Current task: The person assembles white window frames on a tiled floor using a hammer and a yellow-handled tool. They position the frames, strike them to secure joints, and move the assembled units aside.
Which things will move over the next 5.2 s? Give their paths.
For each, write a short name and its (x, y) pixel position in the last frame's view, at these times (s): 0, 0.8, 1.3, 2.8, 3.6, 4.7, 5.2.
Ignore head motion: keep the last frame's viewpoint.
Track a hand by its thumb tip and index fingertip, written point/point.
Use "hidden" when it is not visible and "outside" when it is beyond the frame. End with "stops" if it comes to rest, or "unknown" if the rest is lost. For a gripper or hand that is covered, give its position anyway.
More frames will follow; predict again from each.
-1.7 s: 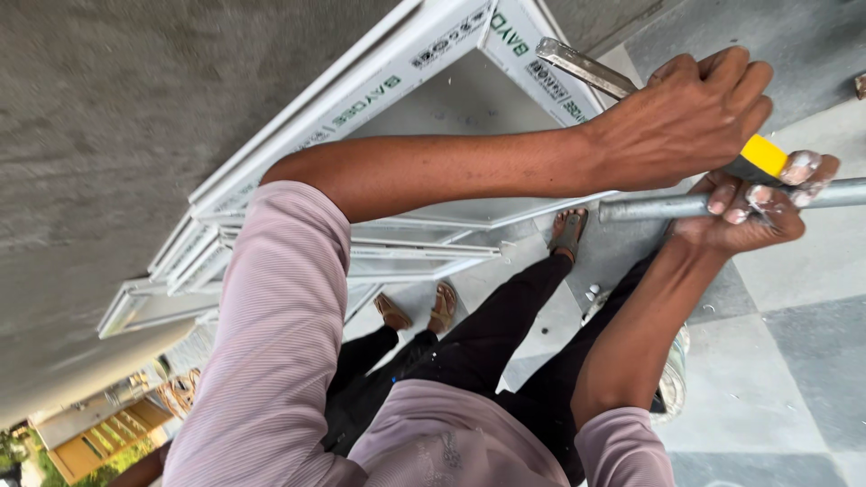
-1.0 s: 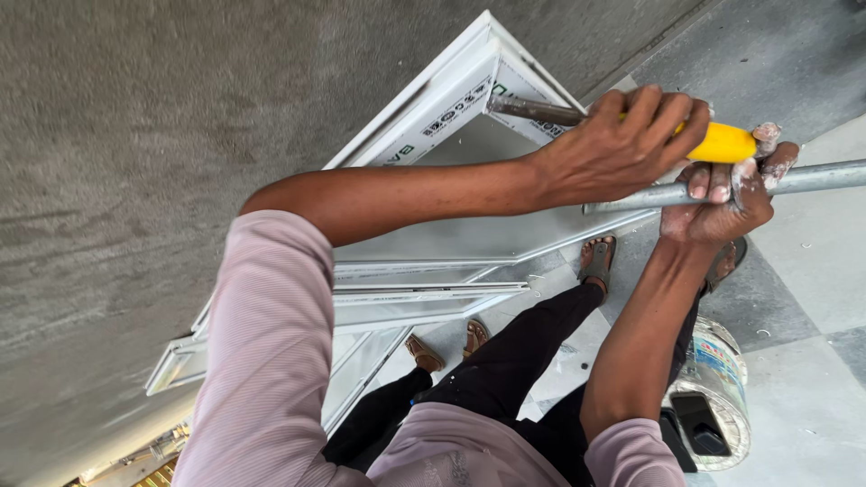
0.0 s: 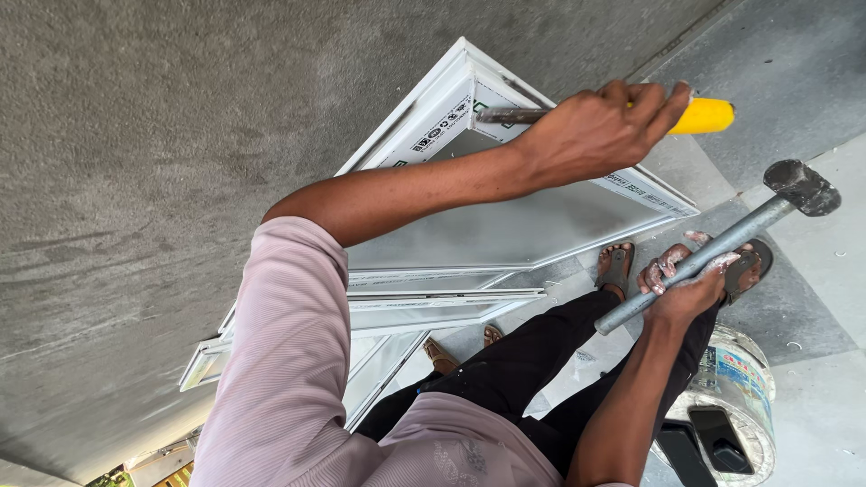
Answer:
yellow-handled chisel: (609, 116) (578, 107) (556, 94) (566, 79) (558, 76) (554, 73) (550, 66)
metal-handled hammer: (717, 246) (695, 185) (655, 178) (661, 182) (678, 149) (675, 164) (672, 159)
left hand: (634, 112)/(679, 78) (602, 103)/(641, 65) (575, 94)/(607, 55) (595, 78)/(624, 31) (579, 69)/(614, 24) (570, 69)/(603, 22) (572, 60)/(605, 11)
right hand: (741, 258)/(692, 236) (713, 187)/(675, 190) (672, 170)/(642, 183) (680, 173)/(648, 190) (702, 137)/(660, 152) (695, 147)/(661, 166) (692, 141)/(659, 162)

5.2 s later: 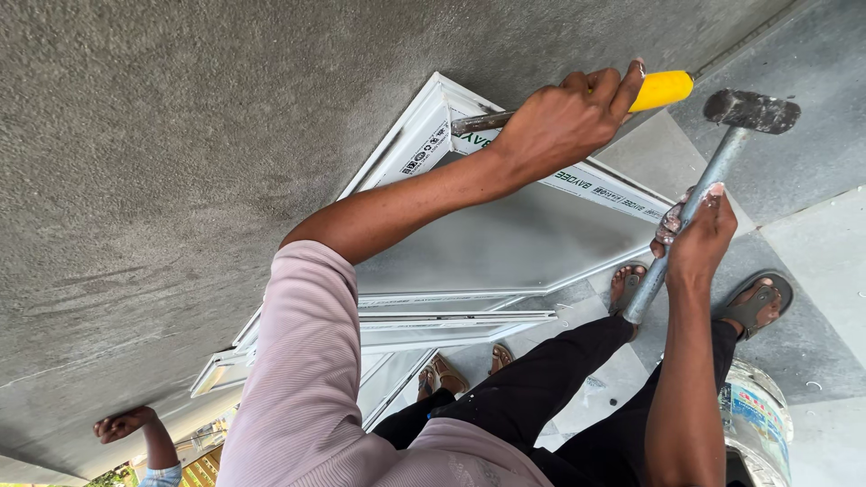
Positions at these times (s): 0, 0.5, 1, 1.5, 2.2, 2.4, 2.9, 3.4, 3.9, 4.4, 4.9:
metal-handled hammer: (698, 200) (673, 184) (676, 180) (691, 179) (688, 184) (692, 184) (692, 189) (691, 176) (698, 190) (677, 190) (689, 189)
left hand: (598, 101)/(634, 57) (595, 101)/(628, 58) (592, 100)/(626, 55) (588, 94)/(620, 49) (600, 93)/(636, 46) (605, 93)/(639, 46) (599, 92)/(631, 45) (597, 90)/(627, 44) (598, 102)/(632, 60) (602, 117)/(634, 79) (604, 105)/(636, 66)
right hand: (720, 184)/(684, 202) (698, 174)/(661, 187) (692, 165)/(662, 180) (712, 161)/(672, 181) (716, 167)/(676, 185) (711, 177)/(678, 186) (715, 173)/(678, 192) (716, 159)/(680, 178) (728, 174)/(687, 195) (703, 178)/(665, 197) (712, 176)/(678, 188)

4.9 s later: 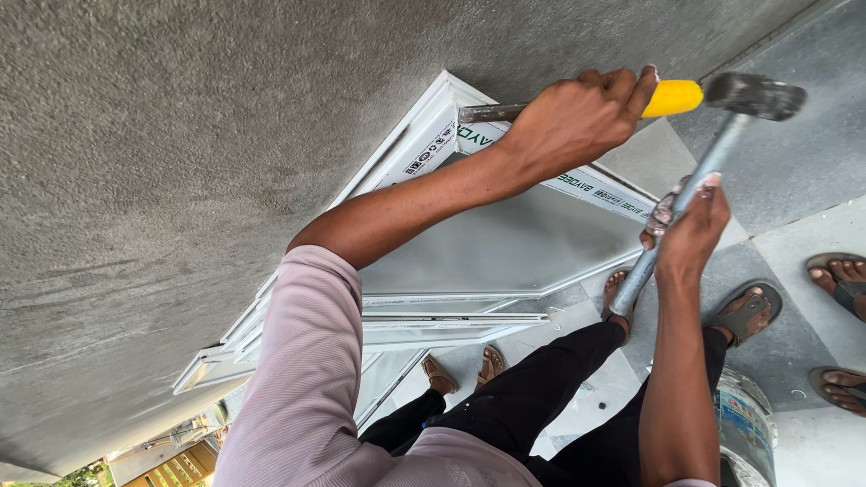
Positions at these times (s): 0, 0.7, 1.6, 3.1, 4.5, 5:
yellow-handled chisel: (583, 106) (542, 104) (570, 91) (579, 82) (579, 128) (573, 346)
metal-handled hammer: (691, 192) (667, 170) (681, 168) (674, 168) (662, 219) (598, 408)
left hand: (611, 104)/(644, 65) (571, 123)/(560, 112) (599, 85)/(623, 40) (609, 74)/(641, 31) (614, 147)/(620, 131) (583, 366)/(582, 355)
right hand: (714, 179)/(680, 191) (622, 197)/(673, 168) (717, 151)/(674, 171) (707, 156)/(664, 175) (692, 206)/(654, 221) (576, 408)/(616, 375)

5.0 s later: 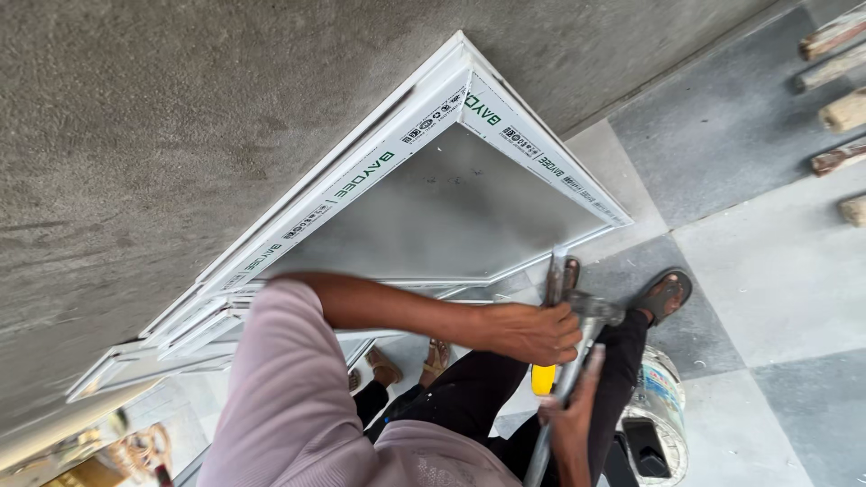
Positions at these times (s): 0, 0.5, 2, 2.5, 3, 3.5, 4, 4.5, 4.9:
yellow-handled chisel: (549, 327) (629, 373) (564, 259) (491, 268) (491, 266) (488, 265) (500, 260) (522, 238) (499, 263)
metal-handled hammer: (566, 386) (583, 406) (307, 255) (404, 294) (408, 270) (405, 269) (415, 281) (420, 289) (412, 280)
white window frame with glass pane: (433, 210) (433, 210) (438, 252) (501, 331) (500, 324) (497, 321) (503, 335) stops
left hand: (558, 346)/(558, 336) (591, 358)/(579, 305) (360, 257)/(358, 243) (457, 280)/(436, 273) (443, 265)/(438, 253) (439, 263)/(439, 250) (449, 277)/(449, 267) (453, 285)/(453, 269) (448, 274)/(447, 262)
right hand: (546, 387)/(580, 354) (559, 415)/(570, 406) (532, 286)/(539, 250) (487, 306)/(495, 269) (487, 302)/(497, 267) (485, 304)/(496, 265) (496, 301)/(502, 267) (505, 300)/(509, 274) (492, 307)/(502, 272)

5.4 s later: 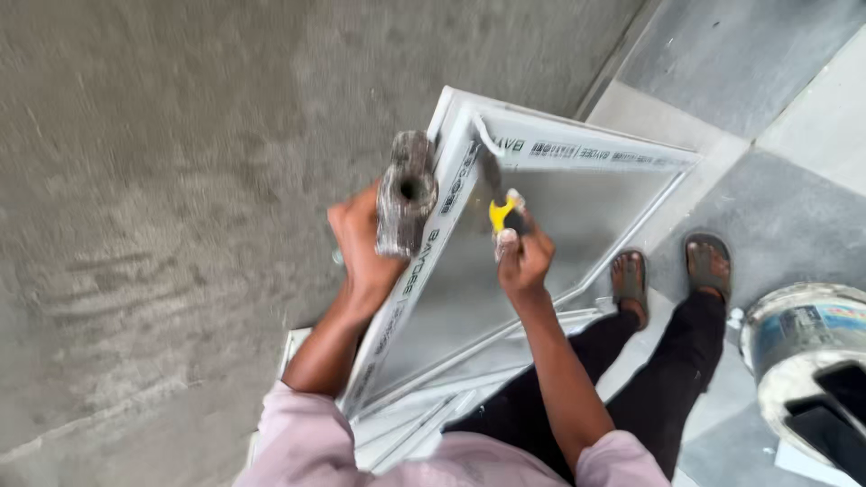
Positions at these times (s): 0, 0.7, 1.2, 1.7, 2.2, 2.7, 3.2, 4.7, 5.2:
yellow-handled chisel: (499, 196) (502, 226) (502, 167) (603, 151) outside outside (834, 118) (843, 98) outside
metal-handled hammer: (387, 215) (386, 208) (387, 215) (427, 250) (569, 276) (458, 423) outside outside outside
white window frame with glass pane: (501, 248) (494, 254) (496, 249) (493, 296) (555, 358) (557, 340) (587, 366) (588, 399) (569, 324)
left hand: (413, 199)/(408, 187) (412, 194)/(409, 178) (413, 200)/(409, 189) (463, 234)/(456, 218) (611, 294)/(627, 264) (496, 404)/(494, 390) (471, 476)/(475, 474) outside outside
right hand: (508, 240)/(509, 221) (511, 253)/(514, 229) (519, 218)/(519, 186) (575, 227)/(587, 200) outside outside (701, 188)/(720, 153) outside outside

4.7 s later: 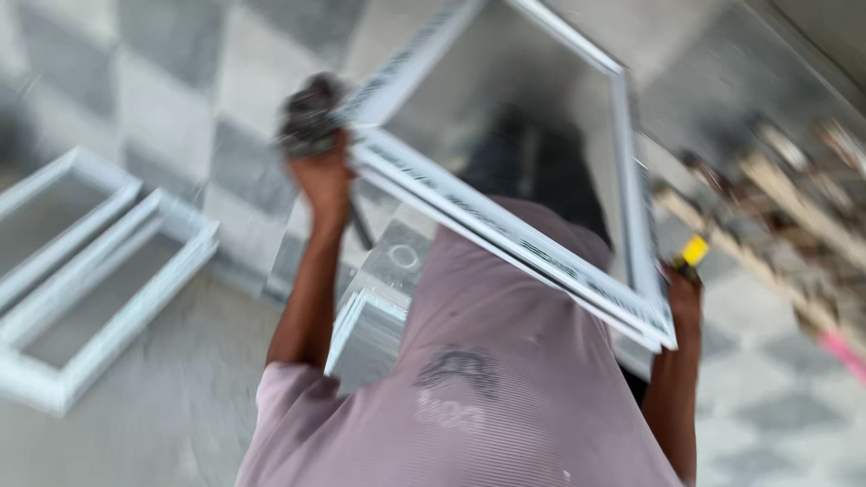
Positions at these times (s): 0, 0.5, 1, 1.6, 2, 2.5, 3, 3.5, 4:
yellow-handled chisel: (698, 245) (727, 286) (693, 284) (736, 315) (723, 306) (656, 334) (540, 405) (473, 417) (472, 424)
metal-handled hammer: (325, 160) (377, 131) (405, 54) hidden hidden hidden (779, 302) outside (725, 486)
white window frame with glass pane: (514, 142) (605, 151) (622, 175) (629, 204) (633, 209) (612, 275) (583, 367) (595, 449) (581, 448)
left hand: (339, 128)/(321, 123) (404, 99)/(402, 67) (444, 18)/outside outside outside (767, 110)/(736, 125) (770, 298)/(739, 303) outside (712, 486)/outside
right hand: (663, 266)/(661, 249) (677, 292)/(677, 291) (658, 288)/(650, 284) (720, 311)/(704, 297) (710, 300)/(700, 286) (631, 327)/(625, 321) (519, 394)/(518, 388) (472, 404)/(470, 402) (488, 415)/(484, 411)

